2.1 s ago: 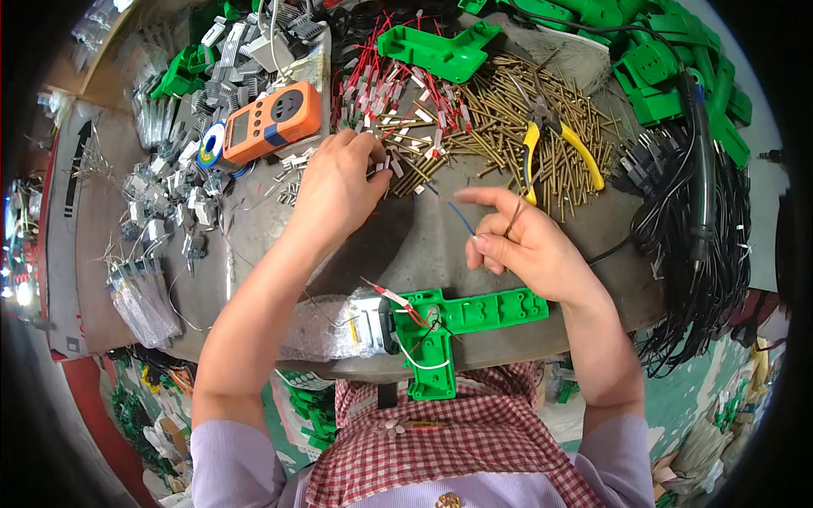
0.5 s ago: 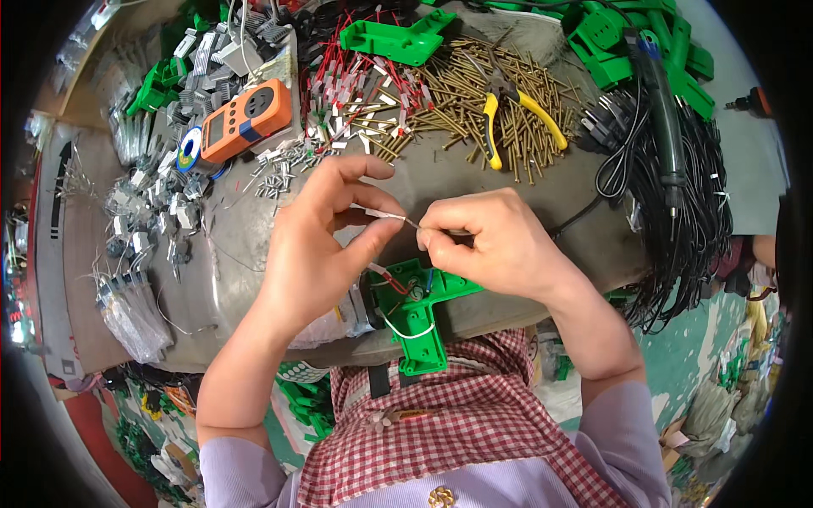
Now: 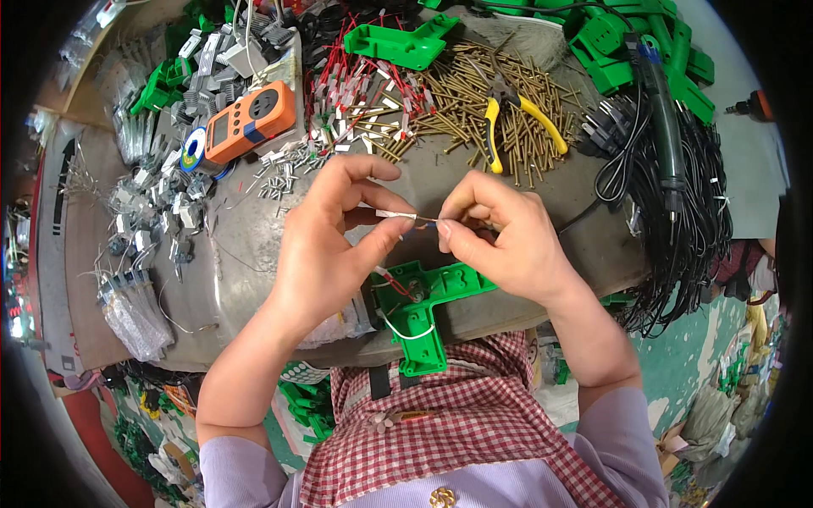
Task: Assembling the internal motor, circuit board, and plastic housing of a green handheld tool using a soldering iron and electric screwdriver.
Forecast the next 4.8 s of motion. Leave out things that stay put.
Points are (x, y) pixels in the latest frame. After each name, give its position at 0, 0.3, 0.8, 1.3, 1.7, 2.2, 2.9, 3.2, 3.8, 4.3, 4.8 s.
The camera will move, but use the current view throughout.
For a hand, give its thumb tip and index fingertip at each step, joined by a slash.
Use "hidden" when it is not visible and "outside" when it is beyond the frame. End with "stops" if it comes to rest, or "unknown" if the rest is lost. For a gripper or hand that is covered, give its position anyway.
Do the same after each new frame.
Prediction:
black power cord with blue and brown wire ends: (581, 213) (582, 215) (585, 214) (587, 215) (588, 214) (589, 212) (605, 217) (592, 217) (604, 164) (548, 210) (537, 193)
small white insulating sleeve: hidden hidden hidden hidden (427, 217) (441, 204) (489, 182) (467, 191) (514, 185) hidden hidden
left hand: (401, 226)/(391, 175) (405, 224)/(392, 174) (412, 226)/(400, 178) (412, 236)/(421, 220) (403, 225)/(412, 209) (407, 220)/(417, 200) (310, 389)/(301, 365) (399, 347)/(401, 330) (500, 201)/(505, 171) (443, 142)/(460, 146) (437, 137)/(454, 139)
right hand: (440, 231)/(454, 224) (440, 223)/(445, 221) (434, 233)/(446, 226) (435, 230)/(450, 212) (447, 229)/(451, 201) (467, 219)/(450, 181) (483, 194)/(469, 193) (462, 197)/(448, 202) (525, 176)/(502, 167) outside unknown

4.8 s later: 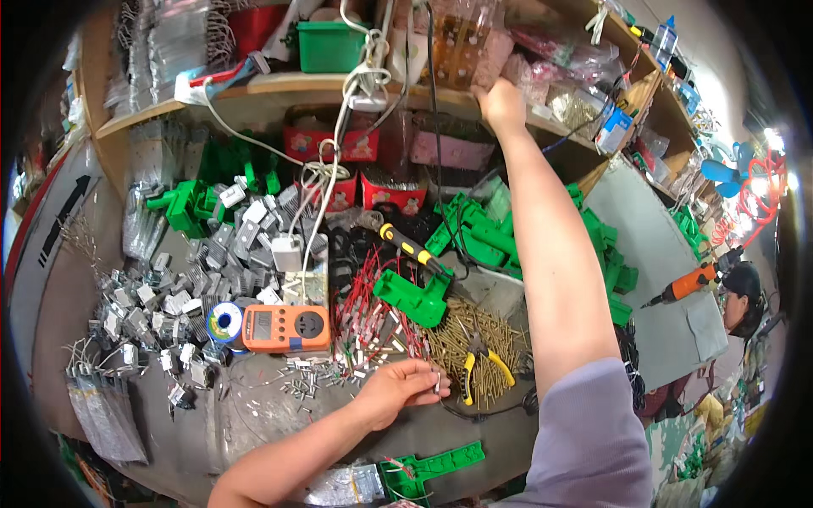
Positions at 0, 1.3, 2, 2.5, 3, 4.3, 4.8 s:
black power cord with blue and brown wire ends: (498, 411) (533, 466) (526, 471) (539, 415) (529, 425) (516, 433) (496, 438)
left hand: (436, 374)/(445, 375) (568, 453)/(563, 451) (565, 459)/(558, 457) (496, 406)/(490, 406) (463, 420)/(461, 419) (400, 495)/(404, 486) (383, 458)/(384, 448)
right hand: (478, 89)/(495, 94) (579, 453)/(548, 458) (571, 454)/(549, 455) (502, 313)/(502, 296) (513, 93)/(526, 86) (431, 453)/(425, 444) (403, 460)/(408, 454)

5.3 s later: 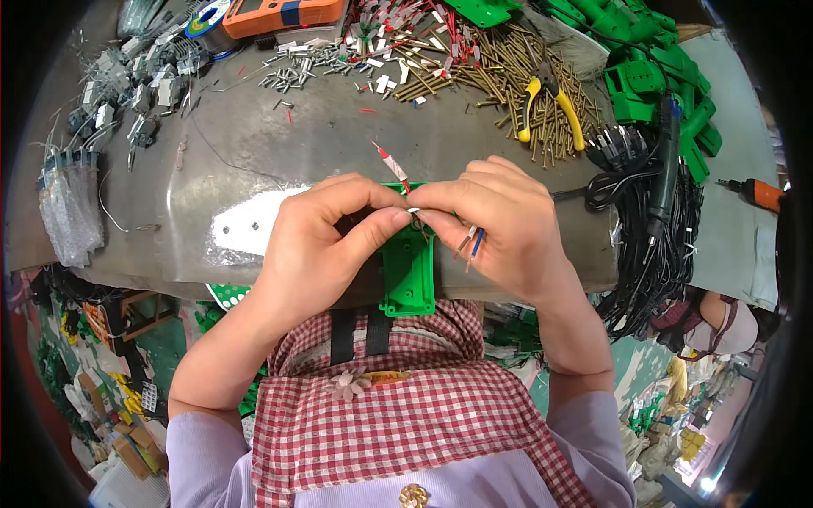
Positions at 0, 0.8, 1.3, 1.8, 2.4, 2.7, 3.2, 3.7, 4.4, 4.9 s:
black power cord with blue and brown wire ends: (572, 194) (612, 186) (581, 206) (564, 202) (566, 202) (579, 201) (574, 202) (576, 202) (576, 204) (571, 200)
left hand: (401, 220)/(398, 210) (396, 217)/(388, 215) (388, 192)/(386, 184) (376, 182)/(377, 168) (396, 191)/(394, 180) (412, 203)/(409, 174) (409, 196)/(409, 189) (402, 184)/(400, 164) (395, 190)/(398, 182) (395, 191)/(392, 181)
right hand: (430, 219)/(423, 198) (520, 143)/(531, 137) (434, 187)/(430, 176) (413, 191)/(418, 187) (416, 202)/(421, 182) (440, 198)/(436, 177) (437, 200)/(444, 187) (440, 173)/(439, 162) (420, 182)/(425, 179) (418, 209)/(420, 190)

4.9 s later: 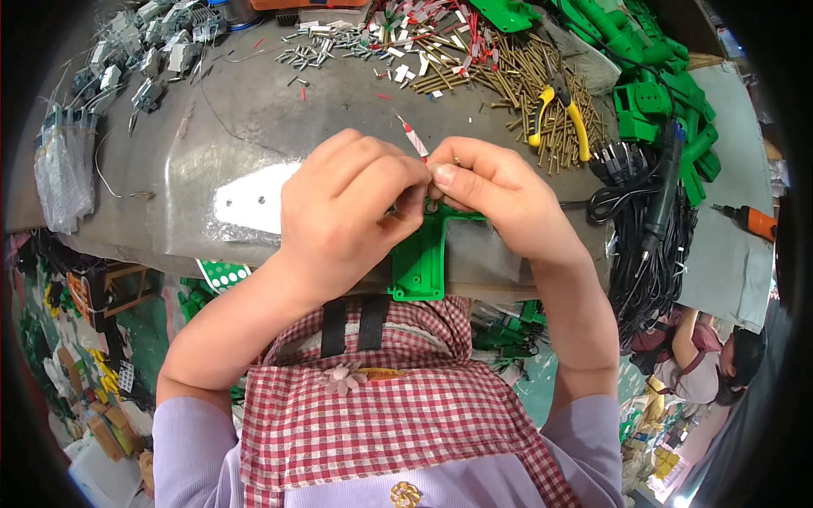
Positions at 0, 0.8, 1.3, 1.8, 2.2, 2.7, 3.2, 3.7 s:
black power cord with blue and brown wire ends: (577, 204) (573, 203) (579, 206) (596, 208) stops
green tool housing with metal plate and wires: (422, 226) (422, 229) (426, 217) (437, 213) (428, 210) (439, 214) stops
left hand: (407, 179)/(407, 167) (409, 181)/(412, 168) (409, 188)/(430, 165) (440, 168)/(452, 155) (441, 153)/(490, 137) (437, 151)/(473, 143) (450, 145)/(439, 129) (451, 147)/(449, 121)
right hand: (427, 200)/(431, 181) (433, 200)/(434, 180) (446, 158)/(439, 165) (478, 171)/(460, 154) (462, 177)/(441, 167) (465, 180)/(444, 167) (472, 169)/(480, 157) (469, 177)/(474, 167)

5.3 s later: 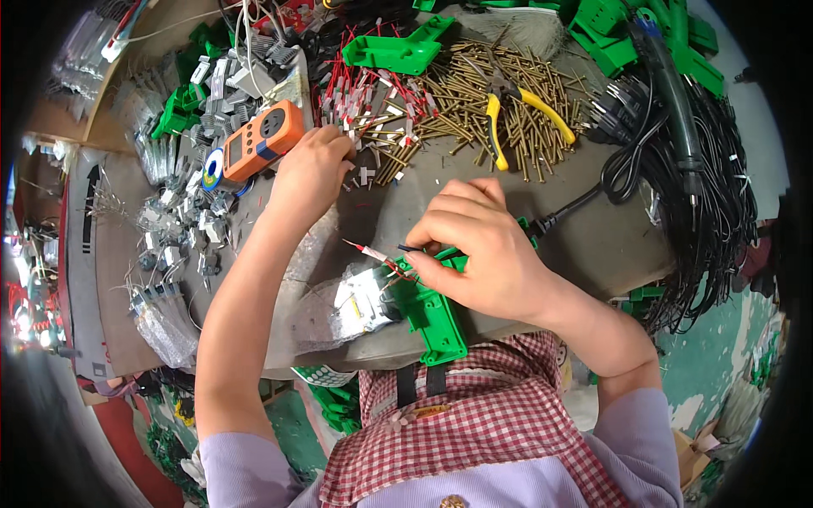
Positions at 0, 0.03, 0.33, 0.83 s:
left hand: (347, 162)/(346, 154) (346, 163)/(346, 154) (343, 167)/(342, 158) (363, 210)/(367, 194)

